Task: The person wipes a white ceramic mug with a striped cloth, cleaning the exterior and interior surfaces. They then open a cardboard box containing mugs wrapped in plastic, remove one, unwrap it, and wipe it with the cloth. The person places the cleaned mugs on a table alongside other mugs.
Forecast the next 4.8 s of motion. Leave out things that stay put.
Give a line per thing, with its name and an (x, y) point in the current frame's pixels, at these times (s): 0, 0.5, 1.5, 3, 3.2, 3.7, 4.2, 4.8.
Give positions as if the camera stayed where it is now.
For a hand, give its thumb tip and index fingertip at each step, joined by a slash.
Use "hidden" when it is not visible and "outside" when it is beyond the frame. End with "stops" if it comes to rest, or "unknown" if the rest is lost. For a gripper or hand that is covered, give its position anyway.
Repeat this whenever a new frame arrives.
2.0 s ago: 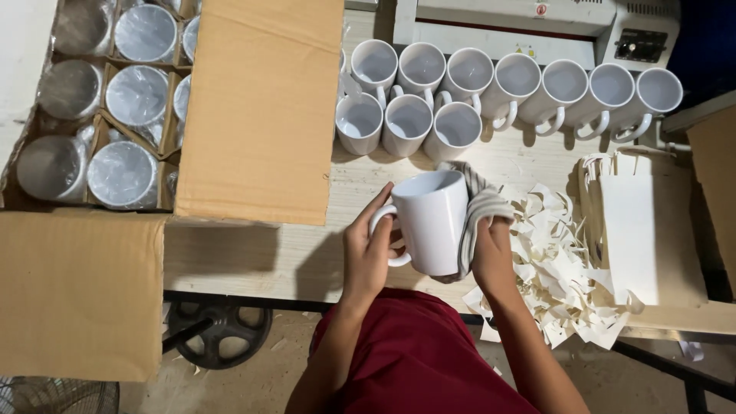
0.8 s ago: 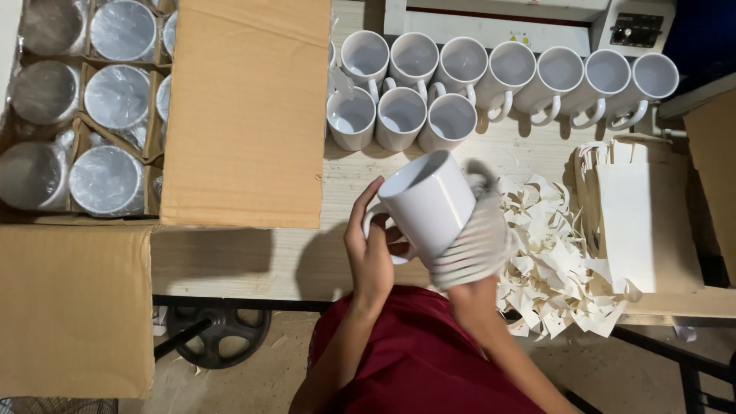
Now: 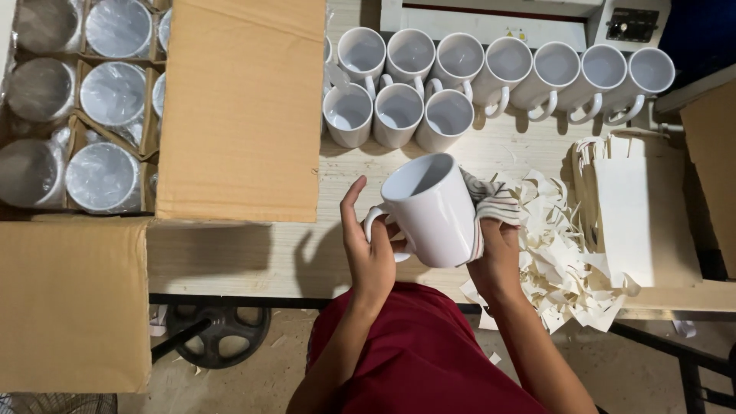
white ceramic mug: (429, 210) (438, 218) (441, 213) (420, 200) (428, 203) (436, 226) (442, 215) (449, 201)
striped cloth: (492, 207) (487, 233) (491, 222) (446, 231) (462, 229) (470, 235) (477, 231) (501, 204)
left hand: (377, 221)/(366, 180) (384, 220)/(374, 176) (391, 218)/(363, 173) (383, 209)/(388, 165) (392, 211)/(405, 172) (393, 208)/(409, 169) (399, 183)/(400, 141) (474, 228)/(417, 156)
right hand: (485, 214)/(478, 201) (464, 246)/(469, 218) (466, 246)/(468, 210) (416, 261)/(417, 246) (433, 252)/(427, 239) (453, 221)/(439, 223) (489, 203)/(439, 196) (486, 208)/(479, 201)

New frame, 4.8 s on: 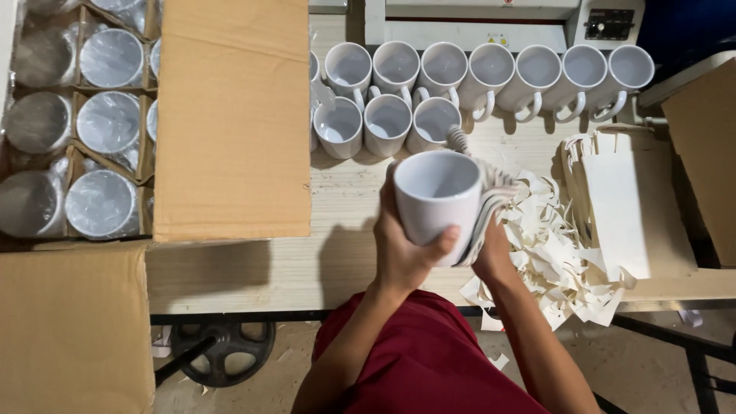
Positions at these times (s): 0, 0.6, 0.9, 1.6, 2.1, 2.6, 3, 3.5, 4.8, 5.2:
white ceramic mug: (437, 205) (413, 189) (401, 180) (389, 185) (395, 185) (375, 184) (392, 194) (430, 227) (416, 239) (412, 227)
striped cloth: (490, 205) (454, 242) (452, 229) (421, 265) (438, 242) (420, 261) (470, 212) (482, 191) (481, 192) (465, 202)
left hand: (458, 230)/(401, 163) (391, 191)/(420, 184) (374, 184)/(425, 184) (364, 192)/(388, 188) (374, 192)/(425, 193) (354, 195)/(384, 181) (399, 219)/(407, 190) (444, 260)/(415, 184) (378, 209)/(410, 194) (382, 204)/(403, 188)
right hand: (476, 210)/(469, 203) (402, 270)/(404, 250) (388, 277)/(399, 228) (394, 263)/(404, 247) (390, 273)/(398, 248) (392, 297)/(392, 285) (433, 257)/(425, 249) (475, 188)/(461, 176) (451, 213)/(455, 181) (454, 210)/(440, 176)

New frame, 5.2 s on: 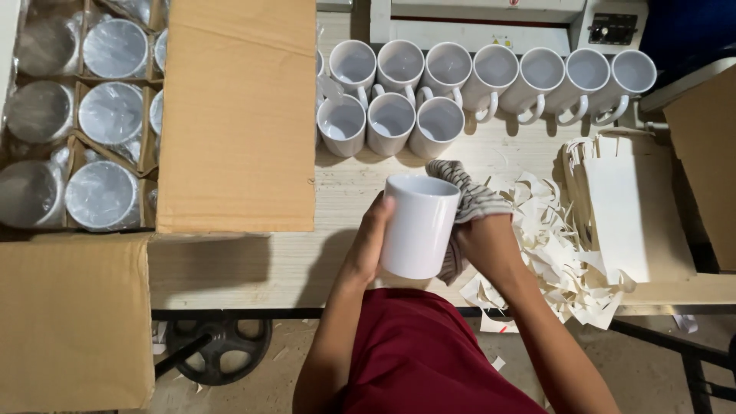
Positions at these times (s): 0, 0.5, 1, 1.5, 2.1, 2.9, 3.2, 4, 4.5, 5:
white ceramic mug: (417, 225) (409, 219) (405, 222) (394, 213) (388, 212) (395, 210) (393, 206) (415, 211) (414, 218) (425, 221)
striped cloth: (471, 201) (463, 225) (468, 191) (441, 223) (446, 234) (470, 236) (459, 228) (475, 235) (468, 246) (468, 243)
left hand: (389, 201)/(408, 187) (391, 215)/(403, 191) (377, 222)/(403, 204) (385, 218)/(390, 190) (379, 214)/(383, 188) (377, 215)/(388, 186) (370, 209)/(389, 188) (403, 205)/(410, 182) (423, 220)/(413, 191) (439, 231)/(420, 195)
right hand: (460, 209)/(446, 176) (450, 229)/(441, 214) (453, 199)/(453, 183) (423, 280)/(414, 242) (423, 283)/(425, 249) (454, 269)/(453, 249) (455, 271)/(452, 254) (455, 270)/(447, 257) (454, 271)/(445, 266) (449, 268)/(444, 270)

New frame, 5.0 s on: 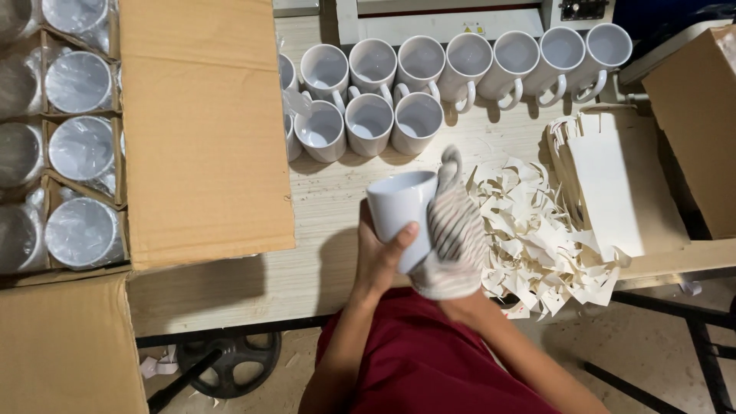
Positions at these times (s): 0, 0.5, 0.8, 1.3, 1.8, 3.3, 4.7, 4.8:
white ceramic mug: (405, 219) (399, 221) (391, 214) (376, 197) (387, 202) (378, 216) stops
striped cloth: (452, 236) (460, 236) (448, 228) (436, 252) (459, 237) (417, 189) (407, 187) (407, 187)
left hand: (414, 230)/(396, 193) (396, 229)/(387, 188) (381, 215)/(382, 190) (382, 204)/(362, 178) (409, 223)/(362, 188) (397, 238)/(358, 194) stops
right hand: (436, 262)/(431, 264) (426, 273)/(428, 263) (413, 258)/(421, 226) (443, 278)/(435, 265) (498, 227)/(479, 215) (410, 205)/(408, 210) (404, 193)/(396, 194) (397, 189)/(390, 189)

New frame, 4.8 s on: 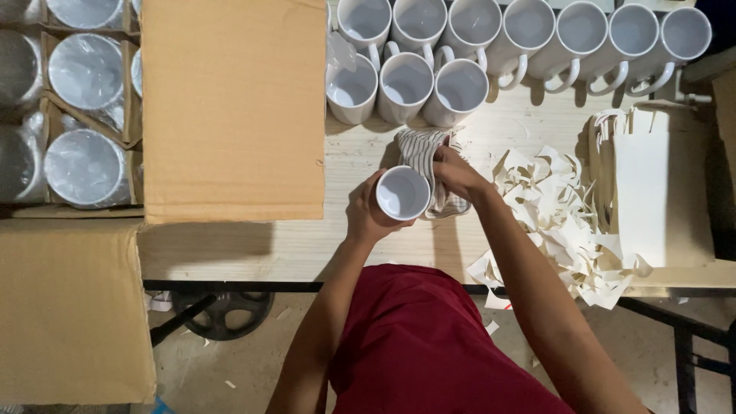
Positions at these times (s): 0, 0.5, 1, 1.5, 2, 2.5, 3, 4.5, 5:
white ceramic mug: (403, 193) (403, 195) (423, 198) (431, 202) (433, 198) (438, 197) (441, 204) (420, 184) (421, 189)
striped cloth: (434, 167) (443, 170) (463, 194) (465, 201) (453, 225) (424, 237) (474, 207) (465, 224) (478, 229)
left hand: (416, 218)/(383, 169) (416, 221)/(386, 170) (415, 222)/(422, 175) (421, 223)/(436, 176) (411, 209)/(437, 175) (427, 202)/(445, 182) (426, 221)/(454, 183) (379, 192)/(427, 176) (382, 196)/(428, 179)
right hand: (423, 168)/(414, 165) (437, 196)/(429, 203) (425, 234)/(423, 216) (439, 233)/(426, 227) (426, 214)/(413, 197) (431, 205)/(421, 203) (435, 236)/(426, 227) (422, 272)/(428, 229) (439, 283)/(440, 241)

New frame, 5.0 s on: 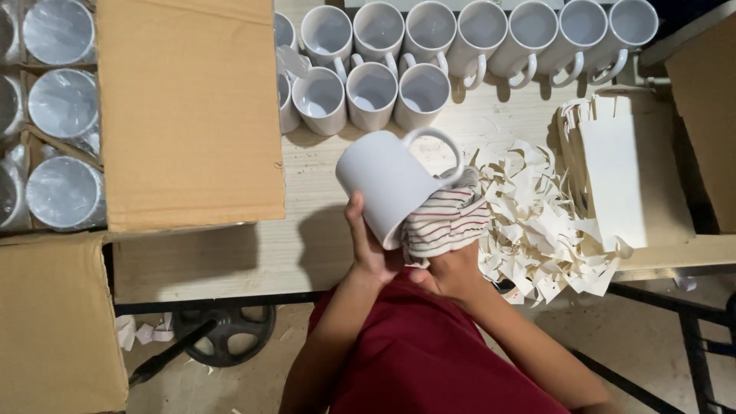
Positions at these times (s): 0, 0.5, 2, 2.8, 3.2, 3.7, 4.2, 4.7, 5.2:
white ceramic mug: (389, 186) (403, 229) (407, 195) (414, 203) (437, 190) (428, 198) (412, 232) (416, 247) (441, 234)
striped cloth: (445, 219) (459, 207) (440, 216) (447, 227) (473, 199) (464, 224) (459, 243) (456, 255) (486, 212)
left hand: (352, 196)/(399, 179) (355, 207)/(398, 211) (395, 211)/(373, 176) (371, 200)/(382, 186) (401, 212)/(395, 183) (371, 187)/(382, 171) (372, 184)/(385, 175) (378, 176)/(395, 181) (391, 192)/(382, 175)
right hand: (411, 273)/(412, 235) (459, 203)/(450, 180) (418, 212)/(423, 179) (405, 257)/(427, 199) (458, 208)/(452, 196) (459, 208)/(454, 183) (451, 204)/(432, 202) (452, 208)/(424, 207) (482, 195)/(457, 184)

